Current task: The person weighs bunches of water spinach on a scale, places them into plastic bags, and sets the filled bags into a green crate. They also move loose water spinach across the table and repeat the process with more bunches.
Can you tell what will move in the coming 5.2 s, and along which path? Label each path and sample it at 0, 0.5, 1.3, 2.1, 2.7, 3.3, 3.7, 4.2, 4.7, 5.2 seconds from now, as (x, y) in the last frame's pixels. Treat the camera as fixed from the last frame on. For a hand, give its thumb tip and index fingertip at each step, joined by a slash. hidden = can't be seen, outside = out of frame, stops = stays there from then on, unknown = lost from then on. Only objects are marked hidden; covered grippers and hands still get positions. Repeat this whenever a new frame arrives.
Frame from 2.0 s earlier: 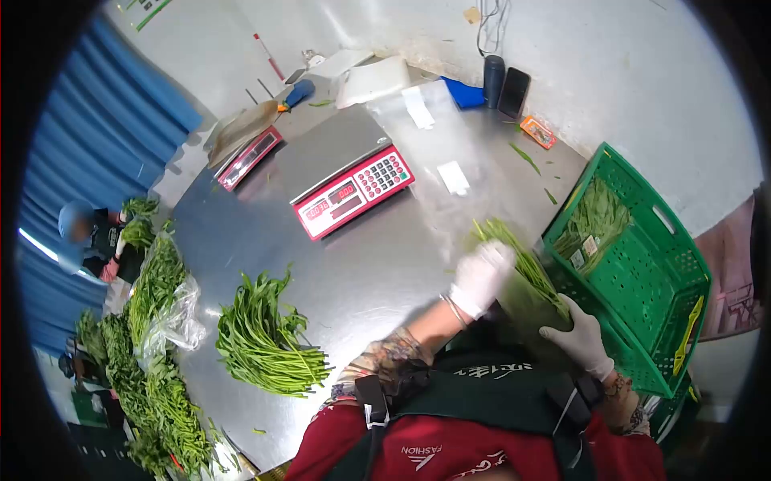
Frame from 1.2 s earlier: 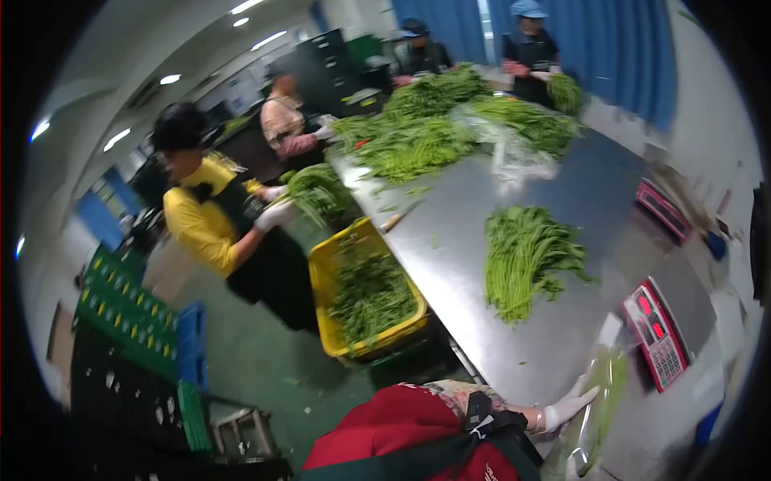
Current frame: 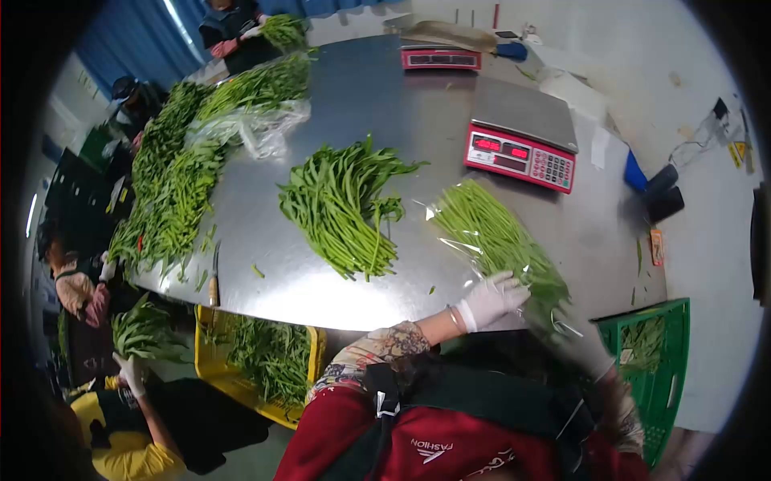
clear plastic bag of water spinach: (504, 253) (582, 197) (555, 216) (513, 219) (453, 217) (457, 235) (458, 233) (457, 234) (465, 254) (712, 346)
brownish translucent plastic sheet: hidden hidden hidden (580, 62) (533, 112) stops
left hand: (510, 304)/(532, 288) (554, 267)/(527, 173) (537, 287)/(499, 176) (491, 272)/(525, 241) (465, 313)/(469, 322) (449, 321)/(455, 330) (440, 324)/(448, 335) (440, 323)/(445, 316) (425, 290)/(415, 276) (646, 354)/(655, 324)
right hand: (557, 335)/(560, 308) (638, 232)/(639, 200) (608, 256)/(608, 243) (615, 125)/(612, 109) (455, 183)/(460, 168) (475, 339)/(473, 330) (495, 355)/(498, 351) (531, 297)/(526, 292) (529, 250)/(516, 225) unknown

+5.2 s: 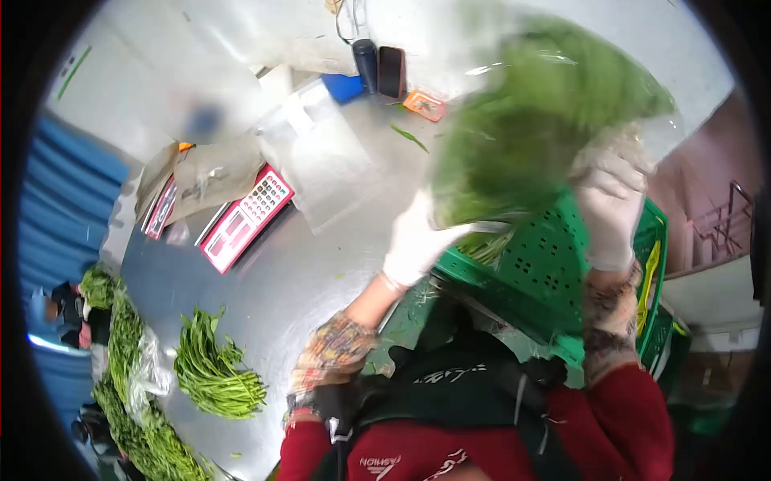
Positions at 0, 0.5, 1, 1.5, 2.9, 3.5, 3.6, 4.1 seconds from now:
clear plastic bag of water spinach: (536, 126) (494, 217) hidden hidden hidden hidden hidden hidden
curved bunch of water spinach: (214, 370) (214, 370) (214, 370) (208, 372) (215, 182) (201, 180) (193, 186) (204, 184)
left hand: (469, 235)/(446, 198) (354, 270)/(318, 254) (230, 417)/(232, 427) (212, 395)/(208, 397) (204, 237)/(193, 233) (298, 477)/outside (287, 458)/(285, 476) (277, 435)/(267, 453)
right hand: (629, 141)/(640, 158) (515, 190)/(499, 178) (230, 365)/(249, 360) (198, 397)/(203, 392) (214, 187)/(208, 176) (203, 185)/(200, 184) (199, 214)/(196, 214) (266, 313)/(248, 310)

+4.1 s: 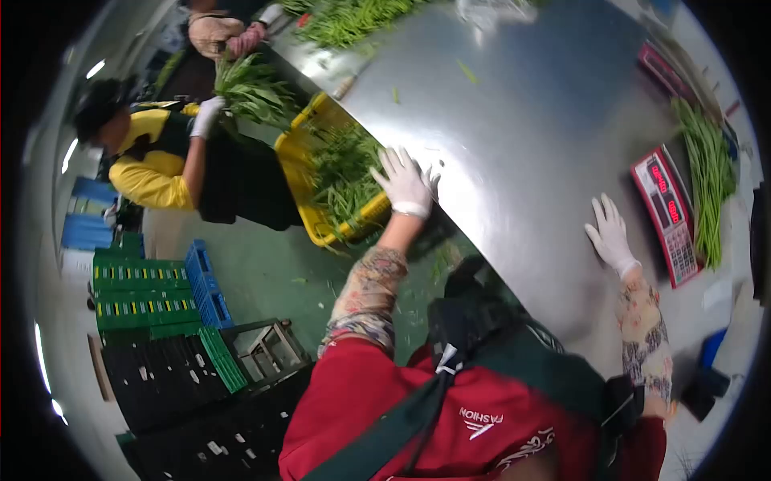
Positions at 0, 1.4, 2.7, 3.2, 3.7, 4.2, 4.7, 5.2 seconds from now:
right hand: (591, 225)/(597, 201) (589, 231)/(595, 206) (590, 232)/(595, 206) (578, 202)/(584, 191) (312, 168)/(357, 122) (296, 73)/(339, 79) (171, 102)/(208, 97) (325, 165)/(328, 154)

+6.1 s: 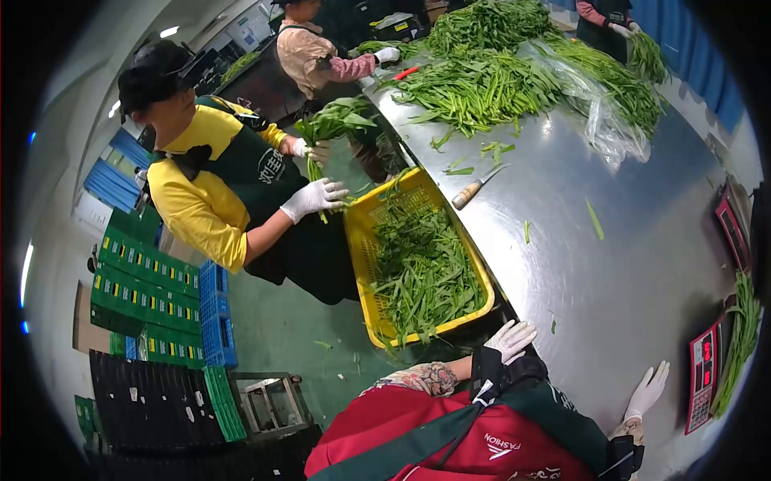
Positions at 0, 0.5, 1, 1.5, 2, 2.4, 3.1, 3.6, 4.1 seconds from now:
small leafy bunch of water spinach: (331, 130) (331, 130) (331, 130) (331, 130) (593, 273) (607, 281) (464, 289) (488, 310) (700, 343)
left hand: (521, 353)/(534, 332) (515, 351)/(534, 333) (517, 352)/(531, 333) (513, 357)/(533, 337) (564, 293)/(560, 254) (576, 312)/(573, 275) (532, 333)/(535, 315) (516, 325)/(518, 299) (571, 337)/(578, 315)

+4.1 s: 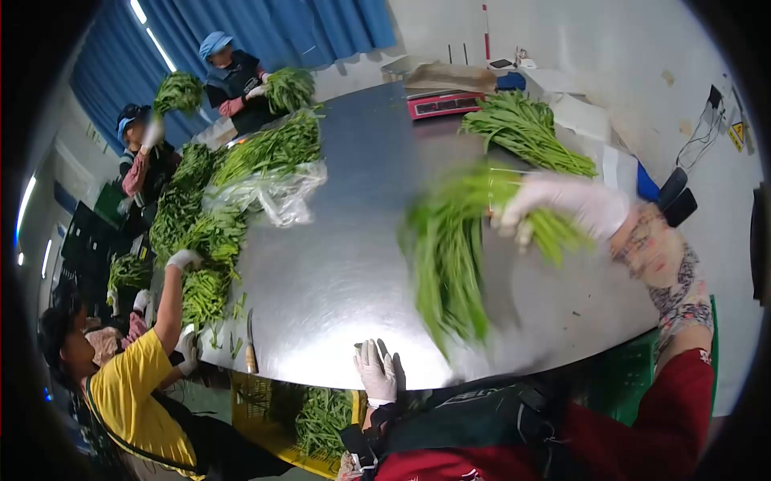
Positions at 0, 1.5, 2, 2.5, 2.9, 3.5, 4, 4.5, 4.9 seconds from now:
large leafy bunch of water spinach: hidden (239, 151) (258, 153) (247, 163) (325, 216) (382, 229) (499, 67) (496, 182) (477, 223)
left hand: (388, 357)/(371, 343) (259, 196)/(241, 180) (238, 179)/(223, 169) (258, 190)/(255, 192) (356, 253)/(354, 253) (391, 250)/(388, 265) (371, 272)/(391, 270) (412, 302)/(412, 295) (478, 290)/(489, 279)
right hand: (508, 224)/(506, 231) (402, 248)/(394, 229) (401, 256)/(393, 238) (397, 249)/(390, 234) (340, 270)/(344, 269) (402, 271)/(394, 280) (478, 86)/(461, 90) (557, 266)/(533, 258) (502, 293)/(492, 295)

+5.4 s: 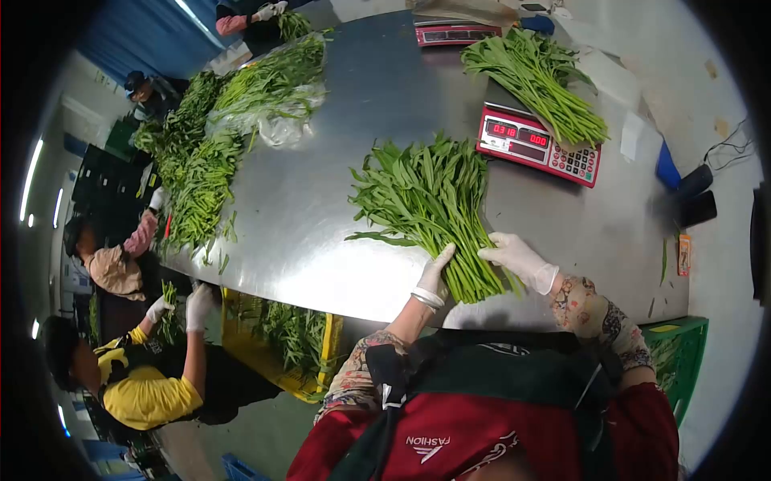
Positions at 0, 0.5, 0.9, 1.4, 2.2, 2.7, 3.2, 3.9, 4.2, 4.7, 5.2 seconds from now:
curved bunch of water spinach: (536, 84) (536, 84) (536, 84) (536, 84) (536, 84) (536, 84) (536, 84) (536, 84) (536, 84) (528, 103) (455, 208)
large leafy bunch of water spinach: (436, 214) (431, 218) (429, 222) (403, 213) (366, 219) (403, 209) (386, 199) (343, 183) stops
thin bunch of water spinach: hidden hidden hidden (477, 209) (463, 238) (445, 266) (507, 211) (544, 62) (556, 65) hidden hidden
brownish translucent plastic sheet: hidden hidden hidden hidden hidden hidden hidden hidden (546, 121) (544, 138) (462, 273)
left hand: (451, 246)/(462, 242) (457, 255)/(461, 245) (450, 259)/(455, 250) (411, 236)/(420, 237) (360, 239)/(377, 238) (403, 235)/(420, 235) (356, 201)/(361, 204) (360, 215)/(364, 219) (355, 200)/(327, 187) (513, 96)/(501, 107) (428, 259)/(411, 204)
right hand: (480, 252)/(478, 250) (473, 256)/(472, 255) (468, 268)/(473, 260) (496, 239)/(487, 236) (456, 269)/(446, 269) (427, 261)/(419, 271) (573, 207)/(554, 217) (558, 98)/(561, 90) (563, 80)/(568, 81) (567, 92)/(564, 93) (467, 297)/(461, 285)

